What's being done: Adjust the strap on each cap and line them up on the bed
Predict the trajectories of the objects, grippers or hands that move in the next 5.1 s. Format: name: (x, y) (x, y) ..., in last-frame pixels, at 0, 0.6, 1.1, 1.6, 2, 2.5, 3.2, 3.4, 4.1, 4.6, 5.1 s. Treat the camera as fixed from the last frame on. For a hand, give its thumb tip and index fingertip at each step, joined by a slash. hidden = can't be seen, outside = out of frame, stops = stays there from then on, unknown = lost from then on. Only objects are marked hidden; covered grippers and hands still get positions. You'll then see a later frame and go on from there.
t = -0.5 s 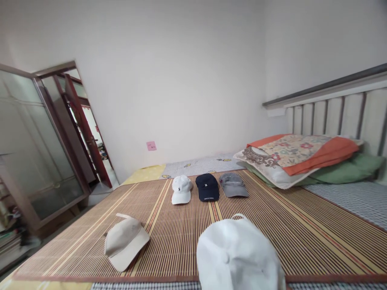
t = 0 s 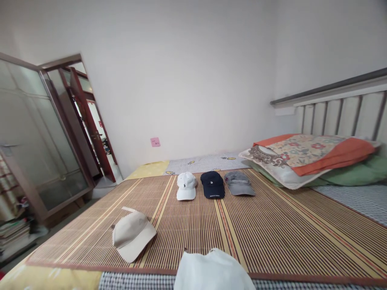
white CK baseball cap: hidden (231, 225) (229, 218) (225, 227) (223, 228) (223, 220) (223, 222) stops

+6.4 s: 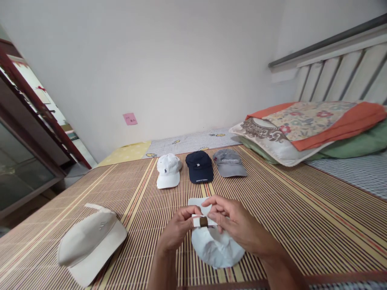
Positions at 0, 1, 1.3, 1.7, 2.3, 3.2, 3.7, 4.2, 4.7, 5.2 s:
white CK baseball cap: (217, 239) (216, 236) (217, 235) (215, 232) (213, 231) (214, 230) (214, 230) (214, 233) stops
left hand: (203, 218)/(199, 225) (202, 215)/(200, 225) (188, 209)/(200, 213) (197, 216)/(196, 221) (194, 220)/(194, 220) (198, 219)/(192, 224) (198, 224)/(196, 221) (199, 216)/(197, 224) stops
right hand: (207, 213)/(202, 210) (216, 220)/(218, 226) (216, 219)/(218, 222) (219, 215)/(217, 221) (222, 216)/(224, 221) (222, 217)/(223, 220) (222, 216)/(223, 220) (211, 216)/(203, 212) (205, 219)/(196, 216) (210, 220)/(198, 212)

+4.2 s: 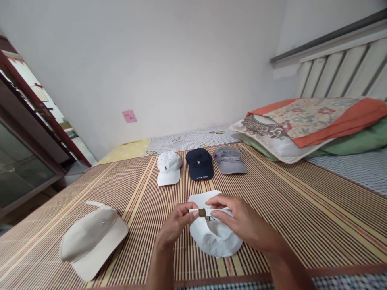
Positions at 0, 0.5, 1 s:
right hand: (212, 212)/(204, 208) (205, 215)/(197, 212) (210, 216)/(199, 209)

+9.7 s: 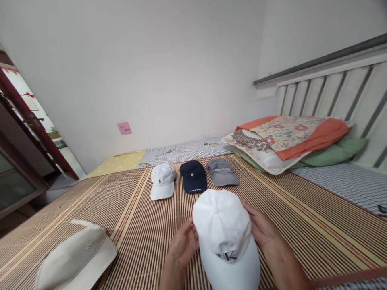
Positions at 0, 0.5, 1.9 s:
white CK baseball cap: (225, 236) (241, 235) (237, 220)
left hand: (195, 217)/(200, 216) (223, 247)/(220, 236) (225, 238)/(220, 224)
right hand: (236, 201)/(232, 198) (253, 198)/(247, 198) (254, 214)/(249, 208)

